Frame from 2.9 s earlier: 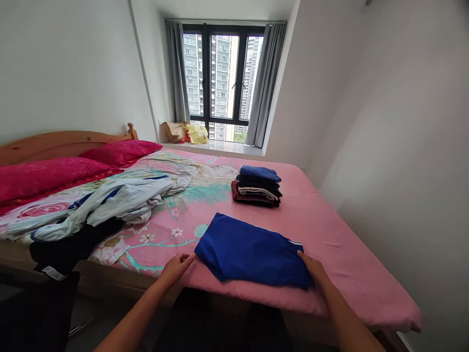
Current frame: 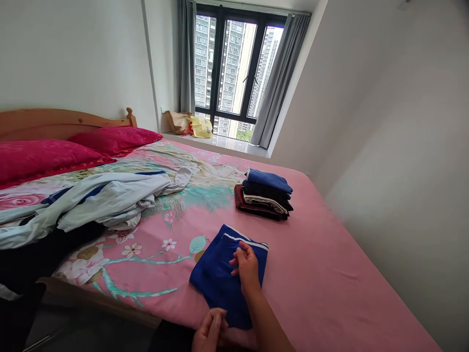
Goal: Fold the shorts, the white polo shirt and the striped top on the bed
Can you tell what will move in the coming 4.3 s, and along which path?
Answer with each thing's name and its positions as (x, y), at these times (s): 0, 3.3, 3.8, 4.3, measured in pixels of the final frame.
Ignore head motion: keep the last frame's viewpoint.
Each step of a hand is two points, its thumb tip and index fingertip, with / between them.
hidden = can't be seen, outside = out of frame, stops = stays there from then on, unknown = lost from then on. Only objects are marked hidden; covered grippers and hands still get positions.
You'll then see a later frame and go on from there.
blue shorts with white stripe: (224, 276) (232, 294) (233, 292) (237, 296)
right hand: (237, 247)/(241, 243) (267, 292)/(252, 287) (264, 293)/(253, 288) (261, 294)/(254, 285)

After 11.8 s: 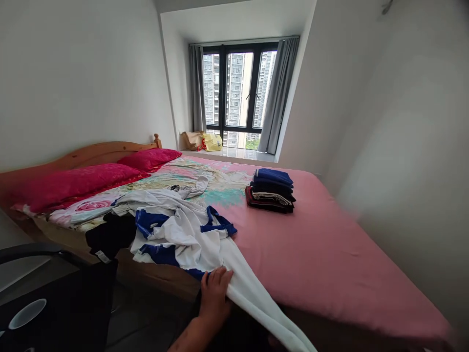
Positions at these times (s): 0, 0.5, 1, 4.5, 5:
white polo shirt with blue collar: (194, 240) (183, 269) (213, 317) (200, 340) (200, 340)
left hand: (230, 295)/(236, 276) (237, 337)/(244, 316) outside unknown

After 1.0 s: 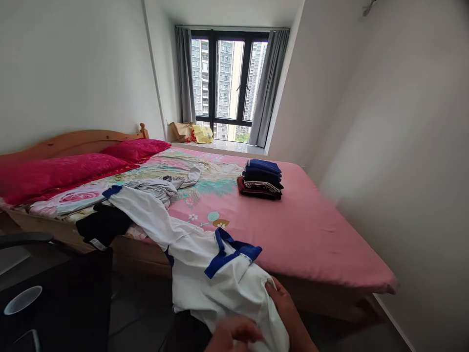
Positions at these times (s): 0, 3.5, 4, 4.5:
right hand: (264, 282)/(254, 279) (313, 308)/(292, 275) (251, 98)/(234, 127) (266, 291)/(269, 289)

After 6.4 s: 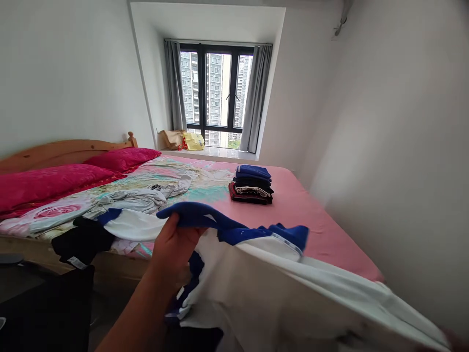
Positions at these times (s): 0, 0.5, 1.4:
white polo shirt with blue collar: (245, 279) (204, 326) (197, 310)
left hand: (175, 207)/(193, 205) (179, 284)/(203, 285) unknown

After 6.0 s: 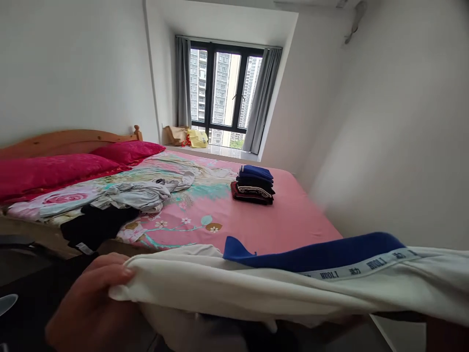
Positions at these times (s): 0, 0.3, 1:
white polo shirt with blue collar: (271, 288) (259, 258) (243, 242)
left hand: (148, 273)/(133, 276) (182, 189)/(179, 181) (219, 308)/(229, 291)

